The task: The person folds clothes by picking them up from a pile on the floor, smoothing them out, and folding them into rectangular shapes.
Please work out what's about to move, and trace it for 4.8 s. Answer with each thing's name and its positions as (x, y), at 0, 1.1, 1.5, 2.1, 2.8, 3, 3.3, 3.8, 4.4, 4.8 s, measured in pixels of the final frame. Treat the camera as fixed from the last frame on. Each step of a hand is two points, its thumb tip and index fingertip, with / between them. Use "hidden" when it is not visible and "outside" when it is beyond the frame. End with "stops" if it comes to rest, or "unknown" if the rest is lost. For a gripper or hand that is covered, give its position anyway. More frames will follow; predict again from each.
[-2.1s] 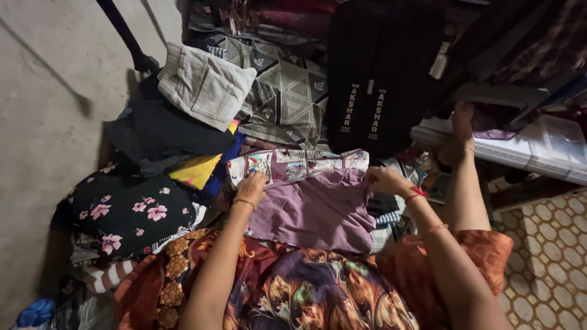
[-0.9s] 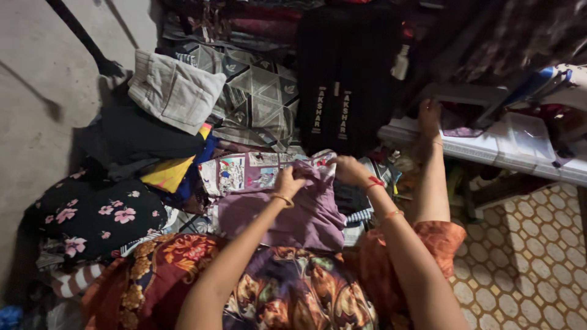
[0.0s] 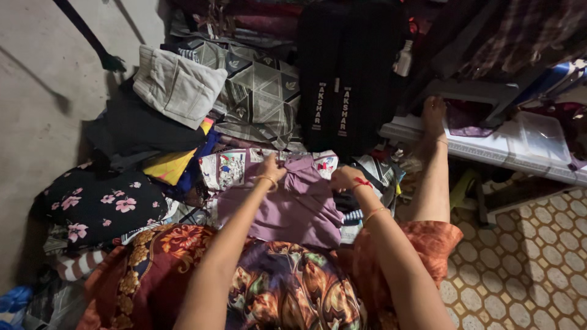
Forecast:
purple cartoon-print shirt: (275, 195) (271, 190) (273, 194) (273, 193) (268, 172) (267, 173) (270, 172) (263, 171) (269, 171) (270, 172)
left hand: (285, 168)/(275, 153) (213, 147)/(207, 144) (223, 170)/(208, 152) (228, 216)/(232, 209) (223, 171)/(210, 164) (222, 178)/(206, 168) (224, 181)/(213, 179) (209, 172)/(213, 168) (205, 168)/(204, 166) (217, 178)/(208, 183)
right hand: (328, 190)/(335, 193) (322, 153)/(333, 148) (326, 151)/(337, 146) (330, 225)/(342, 230) (334, 167)/(332, 184) (331, 170)/(337, 169) (305, 191)/(311, 176) (332, 161)/(332, 152) (343, 152)/(345, 148) (334, 175)/(342, 176)

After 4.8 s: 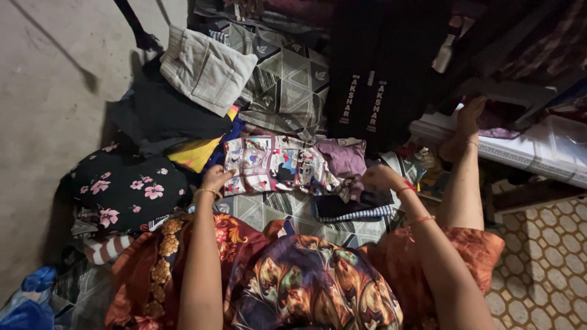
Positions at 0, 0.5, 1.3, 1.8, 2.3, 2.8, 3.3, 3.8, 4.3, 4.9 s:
purple cartoon-print shirt: (293, 166) (292, 163) (296, 181) stops
left hand: (238, 169)/(228, 173) (237, 170)/(233, 167) (236, 182)/(223, 188) (259, 181)/(256, 170) (257, 183)/(253, 174) (252, 176)/(247, 173) (255, 170)/(253, 166) (331, 175)/(318, 176) (324, 175)/(312, 178) (317, 176)/(311, 178)
right hand: (361, 173)/(367, 173) (338, 190)/(346, 183) (375, 175)/(380, 174) (350, 183)/(357, 164) (355, 172)/(357, 168) (349, 174)/(349, 176) (360, 179)/(368, 182) (354, 175)/(363, 174) (355, 177)/(362, 181) (364, 169)/(367, 170)

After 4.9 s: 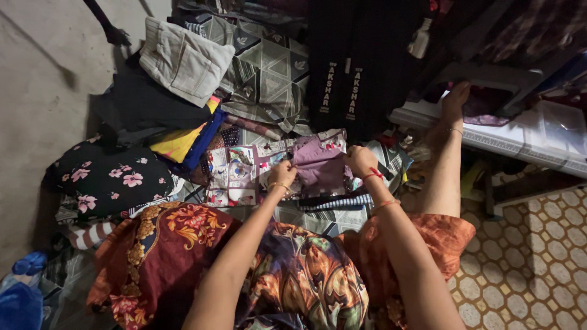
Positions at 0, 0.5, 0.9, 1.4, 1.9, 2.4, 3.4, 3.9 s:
left hand: (297, 166)/(293, 168) (314, 189)/(313, 174) (308, 176)/(305, 168) (305, 180)/(302, 171) (309, 184)/(303, 171) (307, 184)/(305, 169) (315, 158)/(307, 140) (213, 167)/(202, 169)
right hand: (344, 158)/(348, 159) (342, 159)/(349, 157) (331, 181)/(332, 173) (334, 174)/(334, 171) (339, 168)/(337, 164) (329, 181)/(332, 172) (329, 172)/(330, 158) (328, 166)/(331, 154)

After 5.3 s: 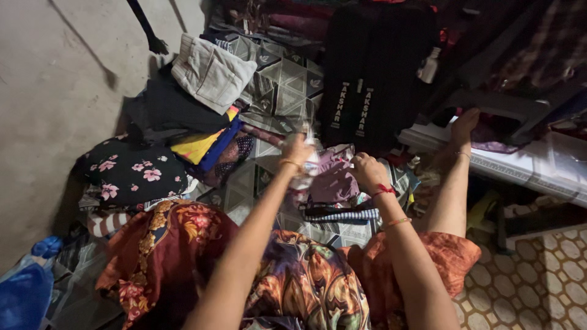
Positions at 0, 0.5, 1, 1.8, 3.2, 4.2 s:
left hand: (312, 147)/(306, 144) (294, 158)/(289, 157) (309, 204)/(305, 191) (307, 199)/(307, 190) (296, 158)/(288, 149) (329, 176)/(332, 164)
right hand: (348, 168)/(351, 161) (353, 168)/(357, 165) (355, 180)/(367, 174) (355, 165)/(363, 163) (352, 170)/(360, 171) (359, 183)/(369, 179)

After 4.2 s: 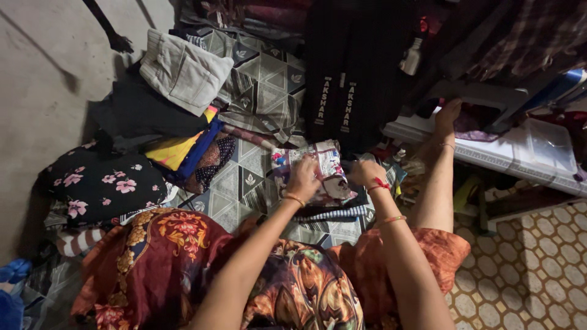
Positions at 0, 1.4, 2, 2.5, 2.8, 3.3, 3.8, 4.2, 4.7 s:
purple cartoon-print shirt: (314, 172) (263, 135) (267, 174) (269, 174) (267, 173) (267, 176) (280, 170) (323, 145) (323, 181)
left hand: (315, 174)/(318, 161) (260, 121)/(258, 116) (295, 202)/(292, 187) (233, 172)/(232, 168) (240, 173)/(239, 167) (272, 198)/(273, 204) (258, 183)/(270, 176) (298, 137)/(302, 138) (309, 175)/(308, 177)
right hand: (346, 179)/(356, 175) (347, 171)/(353, 169) (345, 179)/(353, 175) (324, 174)/(335, 168) (306, 172)/(311, 162) (290, 176)/(300, 170) (299, 148)/(295, 149) (367, 156)/(365, 143) (345, 178)/(359, 182)

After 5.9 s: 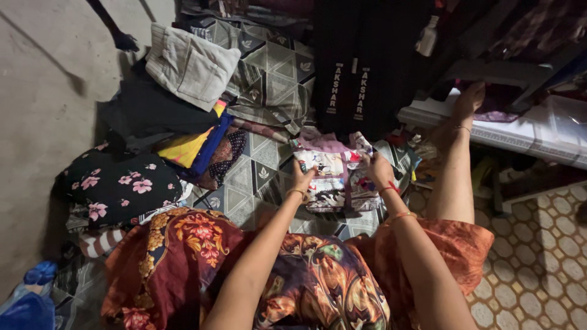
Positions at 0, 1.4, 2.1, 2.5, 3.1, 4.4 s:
light grey shorts: (192, 66) (190, 59) (192, 60) (283, 140) (285, 153) (271, 167)
left hand: (315, 167)/(295, 155) (186, 76)/(174, 66) (186, 58)/(166, 62) (320, 173)/(317, 147) (228, 146)/(215, 137) (235, 154)/(254, 166)
right hand: (363, 156)/(372, 158) (299, 133)/(301, 131) (299, 137)/(302, 136) (347, 121)/(317, 125) (341, 171)/(333, 147) (275, 153)/(283, 138)

